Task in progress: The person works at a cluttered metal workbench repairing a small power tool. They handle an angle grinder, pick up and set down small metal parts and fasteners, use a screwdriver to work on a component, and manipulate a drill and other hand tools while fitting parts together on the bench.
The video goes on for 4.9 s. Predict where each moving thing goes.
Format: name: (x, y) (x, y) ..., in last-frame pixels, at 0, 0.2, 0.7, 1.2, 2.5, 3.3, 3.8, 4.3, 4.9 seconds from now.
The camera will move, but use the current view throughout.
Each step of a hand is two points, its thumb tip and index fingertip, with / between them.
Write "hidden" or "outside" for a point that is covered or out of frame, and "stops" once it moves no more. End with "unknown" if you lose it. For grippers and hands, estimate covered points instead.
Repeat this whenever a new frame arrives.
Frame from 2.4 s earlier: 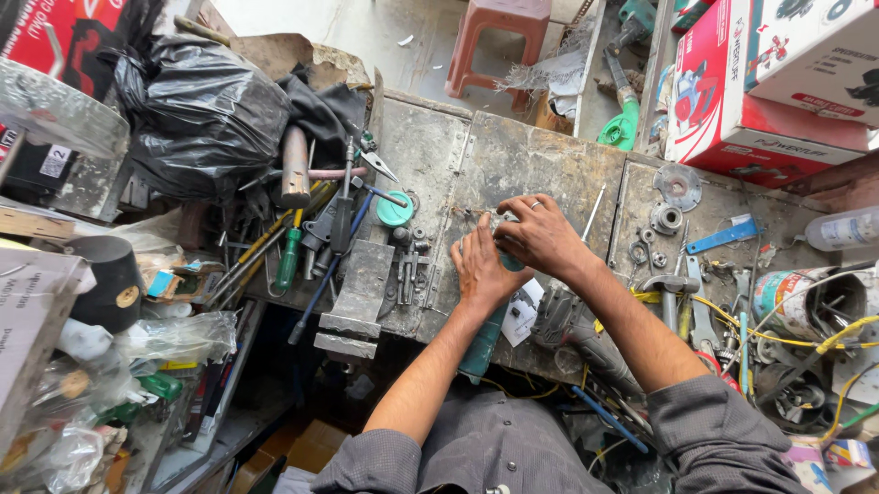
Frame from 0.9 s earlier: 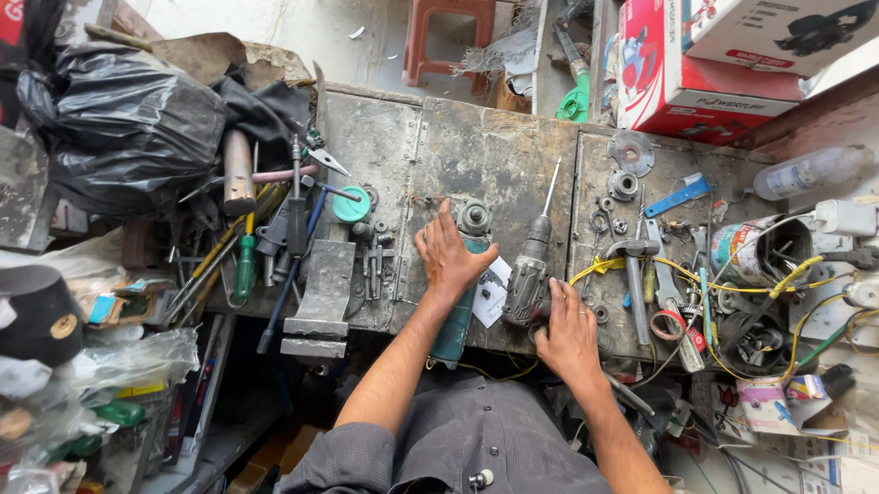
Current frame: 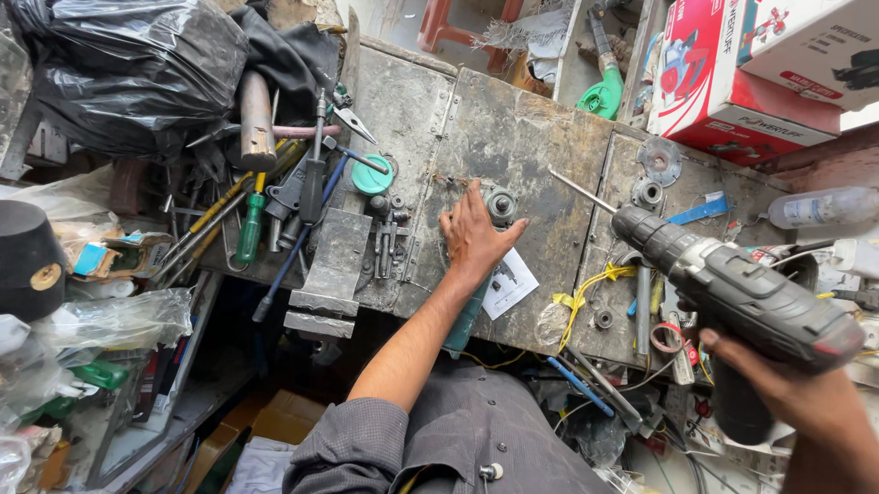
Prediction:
grey cordless drill: (749, 299) (742, 301) (700, 272) (687, 264) (636, 222) (643, 249) (634, 318) (548, 302) (537, 304)
left hand: (523, 226)/(474, 179) (523, 226)/(475, 181) (528, 228)/(481, 182) (531, 228)/(484, 183) (521, 239)/(482, 193) (518, 232)/(478, 189) (509, 229)/(465, 177) (419, 286)/(400, 260) (263, 232)/(232, 204)
right hand: (708, 338)/(712, 306) (708, 351)/(713, 316) (698, 329)/(680, 290) (692, 321)/(679, 290) (649, 301)/(621, 214) (642, 312)/(608, 219) (618, 349)/(651, 274) (563, 322)/(561, 268) (551, 327)/(562, 290)

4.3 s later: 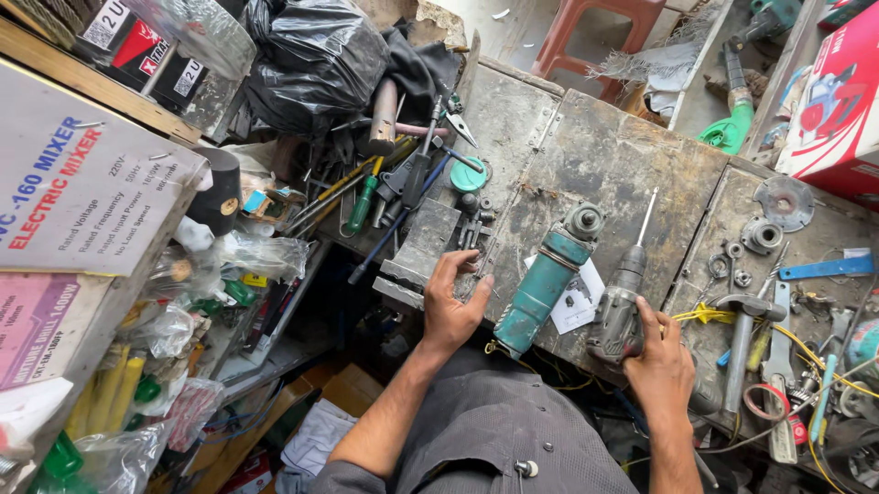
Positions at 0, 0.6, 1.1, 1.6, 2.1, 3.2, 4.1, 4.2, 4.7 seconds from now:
grey cordless drill: (617, 320) (599, 316) stops
green-handled screwdriver with yellow shaft: (364, 196) (362, 186) (360, 247) (607, 159) (599, 181) (617, 181) (598, 197) stops
left hand: (491, 276)/(478, 250) (368, 210)/(350, 183) (373, 248)/(344, 235) (629, 184)/(609, 149) (619, 210)/(608, 165) (615, 202)/(637, 163) (615, 214)/(629, 171) (615, 217)/(627, 172) (614, 211)/(618, 163)
right hand: (635, 355)/(640, 298) (618, 354)/(637, 318) (608, 316)/(625, 289) (572, 222)/(580, 196) (585, 237)/(583, 228) (588, 227)/(586, 215) (569, 224)/(573, 218) (569, 222)/(576, 216) (573, 218)/(582, 215)

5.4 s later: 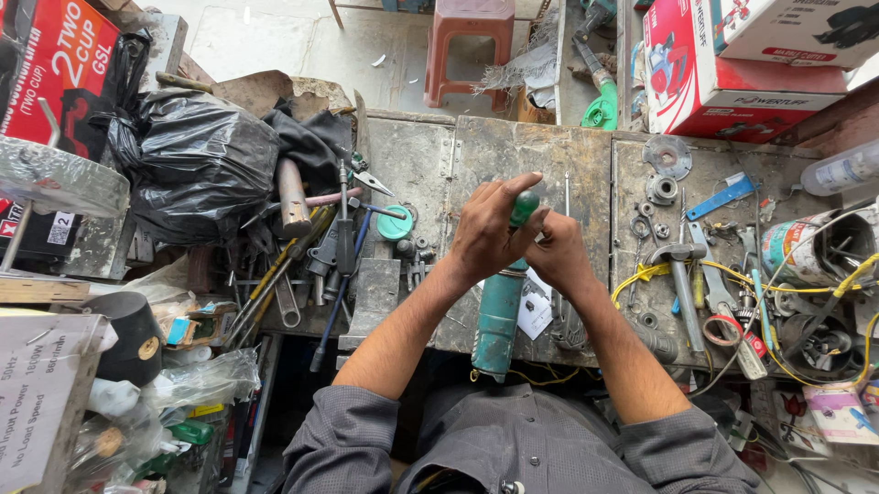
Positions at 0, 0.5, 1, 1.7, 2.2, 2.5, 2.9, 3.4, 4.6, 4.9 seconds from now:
green-handled screwdriver with yellow shaft: (523, 209) (520, 212) (515, 218) (520, 210) (514, 209) (518, 200) (512, 202) (502, 204) hidden hidden
left hand: (542, 213)/(533, 174) (545, 216)/(534, 174) (543, 211)/(530, 169) (548, 214)/(532, 167) (543, 210)/(528, 164) (540, 210)/(527, 168) (529, 209)/(522, 172) (524, 207)/(507, 168) (516, 170)/(522, 177) (528, 172)/(527, 199)
right hand: (513, 232)/(522, 232) (510, 229)/(515, 217) (514, 233)/(516, 231) (512, 235)/(519, 231) (509, 236)/(513, 218) (511, 230)/(515, 218) (509, 231)/(510, 217) (494, 231)/(500, 216) (495, 316)/(494, 272) (499, 318)/(495, 276)

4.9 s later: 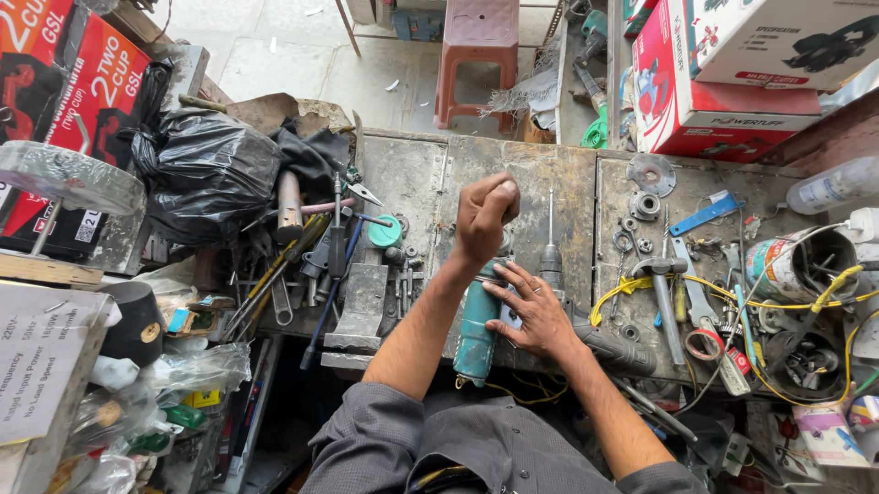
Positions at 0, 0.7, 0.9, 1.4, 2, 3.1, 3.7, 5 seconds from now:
left hand: (509, 184)/(509, 209) (499, 197)/(503, 219) (497, 198)/(504, 220) (492, 196)/(500, 216) (503, 188)/(508, 197) (504, 198)/(512, 212) (514, 207)/(516, 226) (535, 253)/(490, 221)
right hand: (488, 327)/(486, 285) (487, 326)/(485, 284) (487, 327)/(485, 285) (488, 327)/(486, 285) (488, 327)/(486, 286) (485, 328)/(485, 292) (489, 329)/(486, 298) (574, 216)/(615, 176)

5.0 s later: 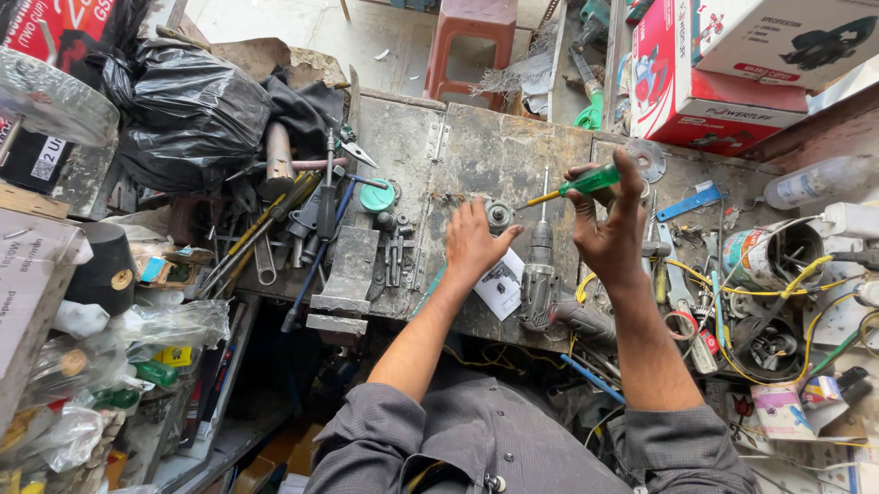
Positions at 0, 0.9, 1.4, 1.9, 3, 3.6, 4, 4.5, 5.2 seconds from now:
green-handled screwdriver with yellow shaft: (588, 184) (588, 183) (561, 193) (565, 198) (550, 184) stops
left hand: (522, 230)/(480, 195) (518, 227)/(487, 216) stops
right hand: (570, 191)/(617, 150) (574, 187)/(617, 150) (548, 202)/(575, 169) (553, 206)/(580, 177) (545, 188)/(552, 163) (547, 181)/(554, 153) (539, 182)/(550, 153) (562, 180)/(558, 154) (554, 182)/(557, 151)

